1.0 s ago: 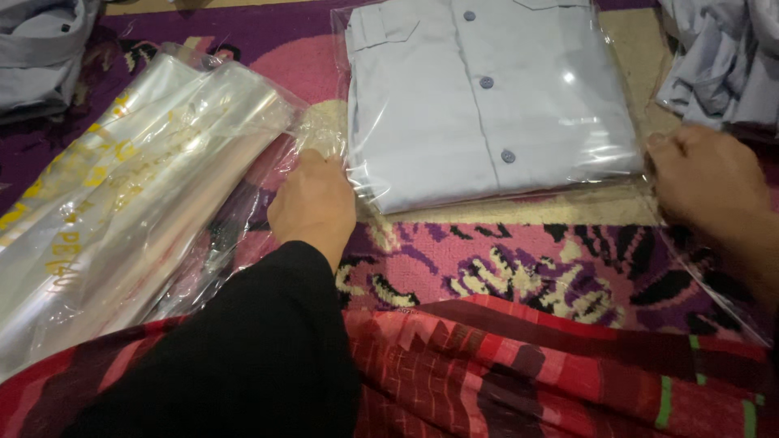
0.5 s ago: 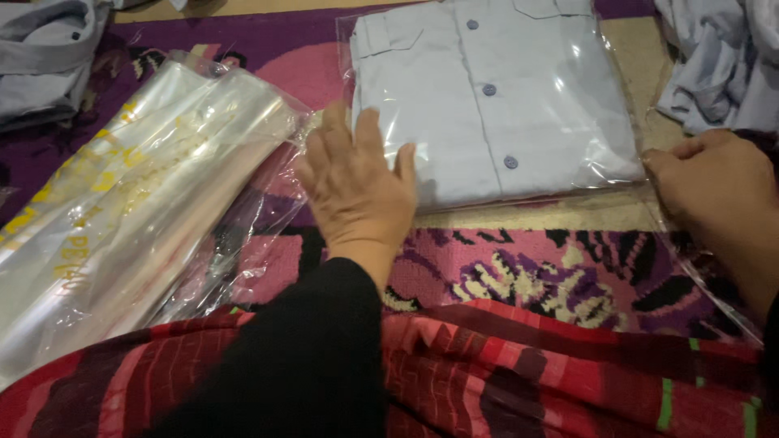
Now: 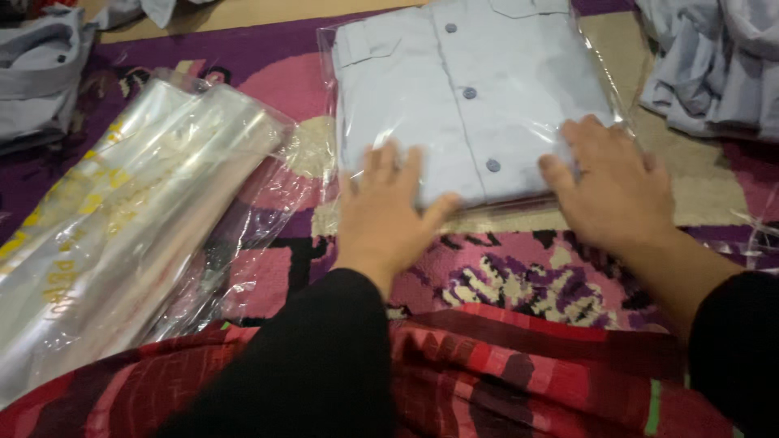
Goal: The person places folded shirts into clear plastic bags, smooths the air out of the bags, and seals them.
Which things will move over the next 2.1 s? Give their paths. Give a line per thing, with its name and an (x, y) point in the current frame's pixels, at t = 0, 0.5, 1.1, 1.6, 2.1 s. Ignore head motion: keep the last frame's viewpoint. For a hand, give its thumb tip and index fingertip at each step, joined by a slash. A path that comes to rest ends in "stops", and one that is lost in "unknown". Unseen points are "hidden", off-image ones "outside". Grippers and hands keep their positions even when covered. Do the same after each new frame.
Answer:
folded light blue shirt in clear plastic bag: (469, 103) (471, 106) (508, 42) (440, 135) (449, 133)
left hand: (453, 194)/(414, 146) (520, 229)/(485, 150) (520, 11)/outside (304, 196)/(325, 204) (308, 211)/(323, 206)
right hand: (549, 155)/(563, 132) (613, 159)/(635, 167) (583, 163)/(536, 192) (588, 200)/(601, 197) (633, 182)/(616, 181)

